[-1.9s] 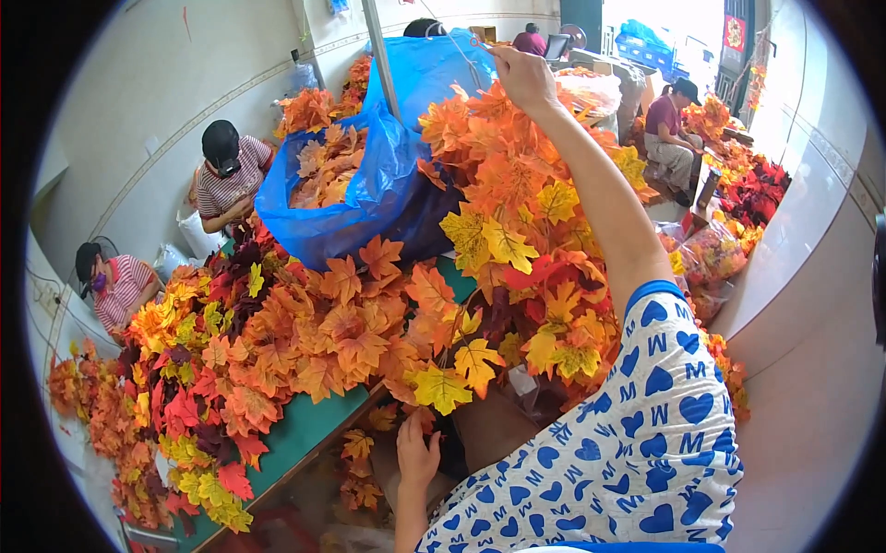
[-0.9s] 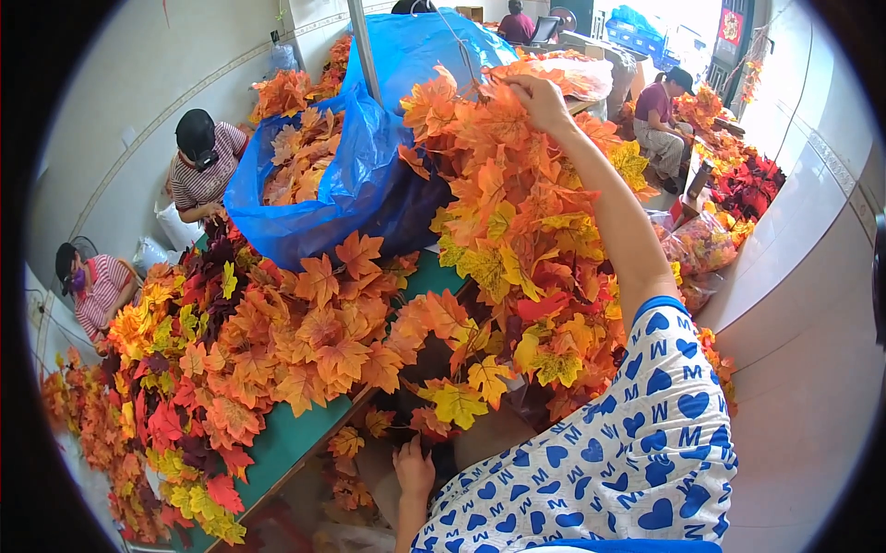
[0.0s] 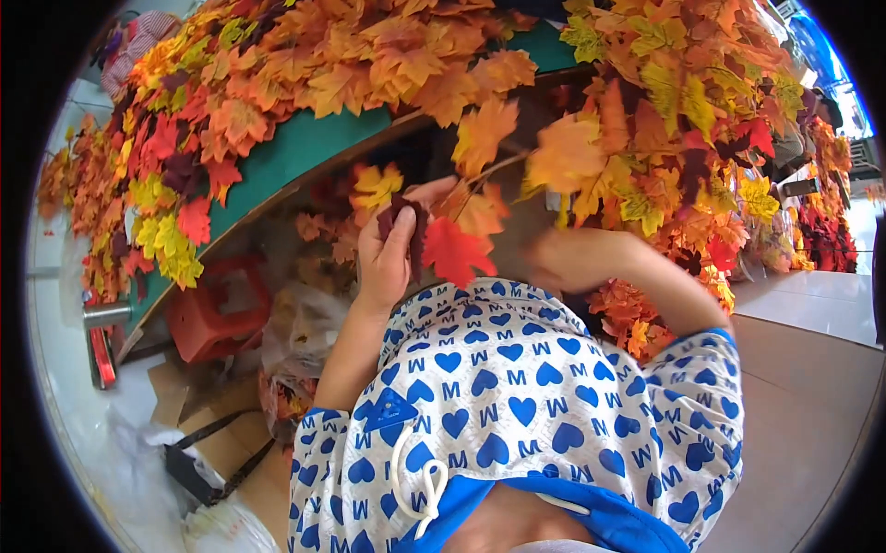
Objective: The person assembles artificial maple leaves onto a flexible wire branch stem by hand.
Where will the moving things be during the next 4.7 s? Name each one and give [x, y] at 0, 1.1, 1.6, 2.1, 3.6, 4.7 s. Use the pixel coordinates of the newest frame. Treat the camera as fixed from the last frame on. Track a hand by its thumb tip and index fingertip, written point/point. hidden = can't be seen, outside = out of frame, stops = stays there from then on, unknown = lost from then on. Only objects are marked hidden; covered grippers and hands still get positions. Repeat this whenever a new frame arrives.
autumn maple leaf garland: [485, 173] [752, 314] hidden hidden hidden hidden
tangled bunch of brown wire stems: hidden hidden hidden [396, 385] [395, 372] [290, 386]
left hand: [408, 206]/[433, 204] [478, 287]/[494, 263] [300, 346]/[307, 348] [420, 375]/[406, 370] [406, 351]/[400, 350] [183, 386]/[181, 374]
right hand: [538, 275]/[538, 269] [857, 202]/[842, 193] [720, 10]/[721, 3] [392, 206]/[358, 217] [426, 204]/[403, 210] [280, 344]/[279, 344]

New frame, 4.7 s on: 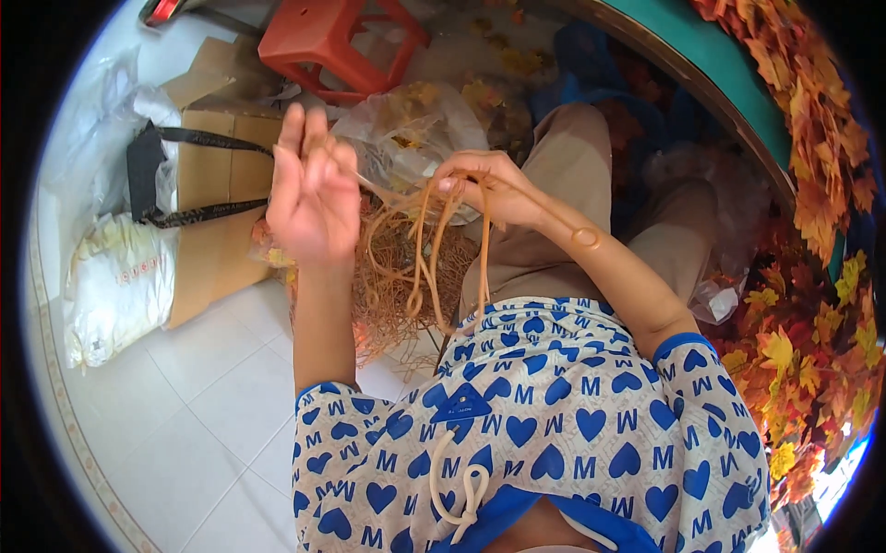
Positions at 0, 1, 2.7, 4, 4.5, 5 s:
brown wire stem with loop ends: [478, 180] [481, 70] [531, 381] [691, 230] [644, 208] [580, 232]
tangled bunch of brown wire stems: [408, 235] [416, 152] [309, 201] hidden hidden hidden
left hand: [289, 137]/[297, 118] [398, 153]/[405, 153] [179, 222]/[201, 200] [723, 151]/[739, 120] [565, 278]/[583, 278] [613, 322]/[623, 316]
right hand: [440, 188]/[434, 183] [531, 125]/[524, 121] [754, 280]/[662, 149] [657, 274]/[649, 298] [664, 133]/[673, 129] [595, 177]/[524, 125]

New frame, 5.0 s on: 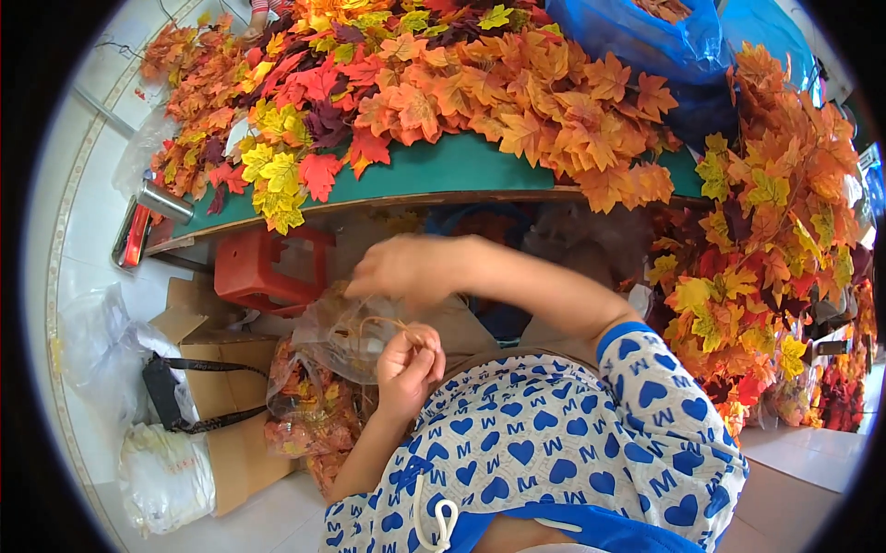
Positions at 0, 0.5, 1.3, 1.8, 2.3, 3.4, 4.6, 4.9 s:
brown wire stem with loop ends: [388, 322] [437, 195] [420, 231] [417, 215] [440, 212] [443, 213] [449, 236] [496, 288]
orange maple leaf sprig: hidden hidden [442, 53] [469, 26] [464, 190] [449, 246] [426, 246] [471, 292]
left hand: [430, 348]/[432, 343] [463, 241]/[460, 224] [448, 285]/[444, 279] [449, 264]/[444, 255] [459, 234]/[451, 220] [428, 259]/[418, 243] [410, 263]/[421, 264] [456, 320]/[461, 313]
right hand: [397, 295]/[355, 294] [447, 82]/[434, 79] [449, 45]/[457, 47] [502, 30]/[500, 27] [475, 216]/[470, 207] [447, 274]/[443, 247] [299, 123]/[296, 120] [308, 158]/[304, 158]

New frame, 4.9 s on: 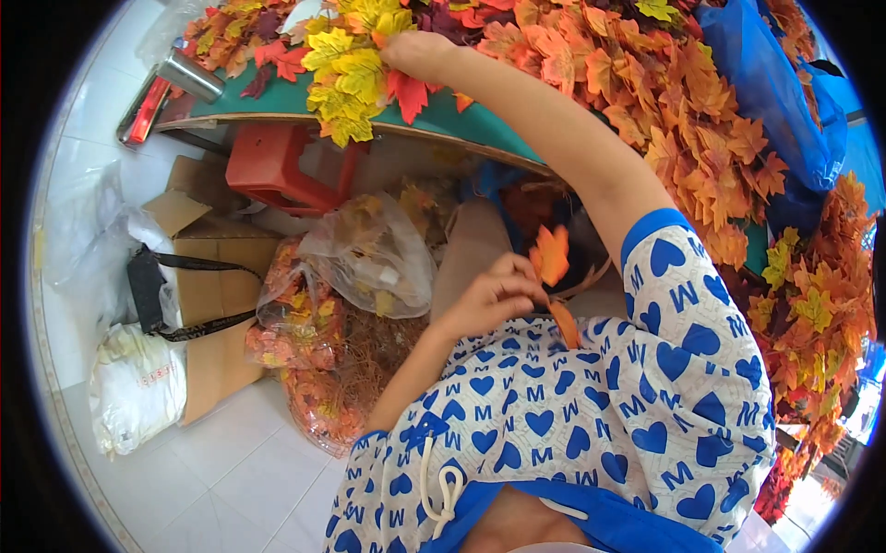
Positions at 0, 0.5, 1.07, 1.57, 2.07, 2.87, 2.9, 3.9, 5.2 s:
brown wire stem with loop ends: [581, 286] [582, 279] [558, 208] [519, 196] [511, 210] [506, 210] [510, 210] [536, 203] [601, 247]
orange maple leaf sprig: [554, 281] [552, 303] [559, 275] [542, 253] [535, 252] [529, 252] [532, 254] [479, 154] [622, 204]
yellow maple leaf sprig: [381, 41] [408, 43] outside outside outside outside outside [734, 39] [662, 228]
yellow maple leaf sprig: hidden hidden hidden hidden hidden hidden hidden [413, 93] [447, 198]
yellow maple leaf: hidden hidden hidden [454, 8] [431, 34] [453, 57] stops
left hand: [529, 303]/[538, 298] [525, 301]/[531, 298] [538, 281]/[544, 277] [521, 254]/[525, 249] [510, 249]/[513, 245] [509, 246]/[512, 235] [509, 247]/[511, 235] [438, 128]/[455, 123] [610, 239]/[611, 224]
right hand: [396, 59]/[390, 56] [429, 46]/[422, 46] outside outside outside outside outside [724, 53]/[728, 42] [648, 231]/[646, 218]

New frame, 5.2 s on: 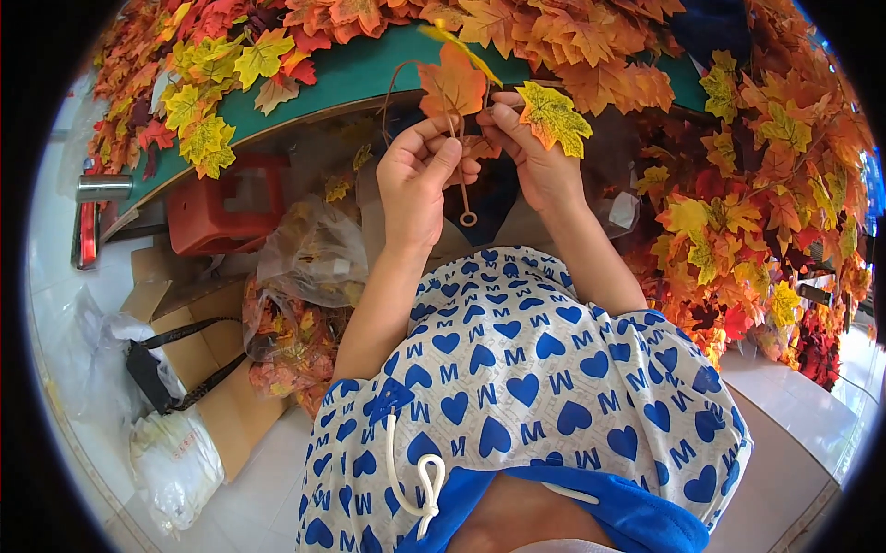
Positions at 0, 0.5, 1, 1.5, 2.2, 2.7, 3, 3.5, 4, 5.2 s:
brown wire stem with loop ends: [455, 149] [447, 89] [448, 128] [466, 162] [463, 188] [460, 180] [458, 162] [459, 151] [436, 164] [427, 90]
orange maple leaf sprig: [457, 94] [493, 132] [462, 153] [459, 149] [455, 160] [438, 151] [453, 205] [462, 196] [405, 177] [445, 136]
yellow maple leaf sprig: [523, 97] [593, 107] [496, 118] [489, 120] [485, 134] [480, 139] [501, 157] [508, 153] [459, 130] [478, 147]
yellow maple leaf sprig: [346, 174] [346, 174] [346, 174] [346, 174] [346, 174] [346, 174] [346, 171] [324, 171] [190, 109] [203, 144]
left hand: [456, 136]/[457, 121] [467, 167]/[469, 138] [467, 150]/[469, 151] [470, 155]/[471, 153] [465, 162]/[464, 163] [455, 172]/[453, 174] [351, 205]/[350, 197] [312, 194]/[312, 188] [228, 113]/[234, 95] [446, 143]/[425, 101]
right hand: [505, 108]/[501, 96] [557, 105]/[549, 92] [496, 133]/[489, 125] [492, 136]/[488, 124] [477, 156]/[480, 144] [469, 164]/[469, 154] [482, 179]/[476, 169] [494, 173]/[489, 162] [438, 152]/[432, 146] outside

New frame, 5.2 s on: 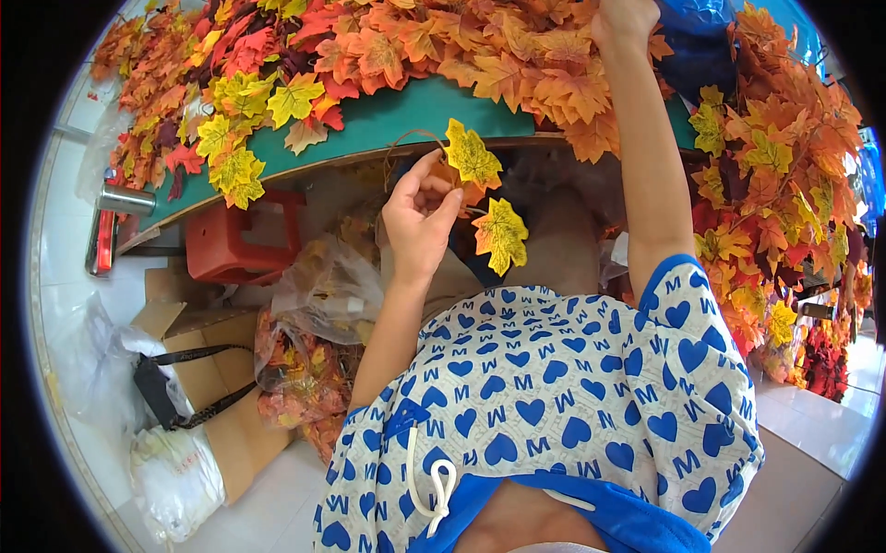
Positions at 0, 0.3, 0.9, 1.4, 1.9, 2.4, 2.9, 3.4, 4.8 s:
brown wire stem with loop ends: [440, 145] [454, 196] [440, 194] [458, 219] [460, 224] [462, 225] [457, 237] [456, 234] [477, 215]
orange maple leaf sprig: [457, 187] [472, 209] [458, 200] [493, 259] [493, 261] [493, 262] [487, 265] [498, 268] [480, 257]
yellow maple leaf sprig: [486, 196] [493, 240] [433, 212] [443, 202] [445, 205] [447, 205] [458, 209] [467, 224] [470, 244]
light orange maple leaf sprig: [588, 28] [451, 131] [457, 124] [443, 143] [446, 149] [449, 146] [463, 153] [467, 149] [481, 165]
left hand: [458, 193]/[439, 155] [456, 185]/[442, 162] [431, 187]/[431, 177] [448, 191]/[444, 174] [447, 188]/[447, 179] [448, 189]/[448, 181] [452, 191]/[453, 182] [453, 194]/[455, 178] [417, 207]/[420, 195]
right hand: outside [463, 131]/[458, 122] [471, 142]/[467, 138] [461, 154]/[456, 166] [464, 160]/[460, 170] [467, 158]/[463, 172] [466, 166]/[459, 176] [487, 161]/[475, 171] [482, 190]/[483, 194]

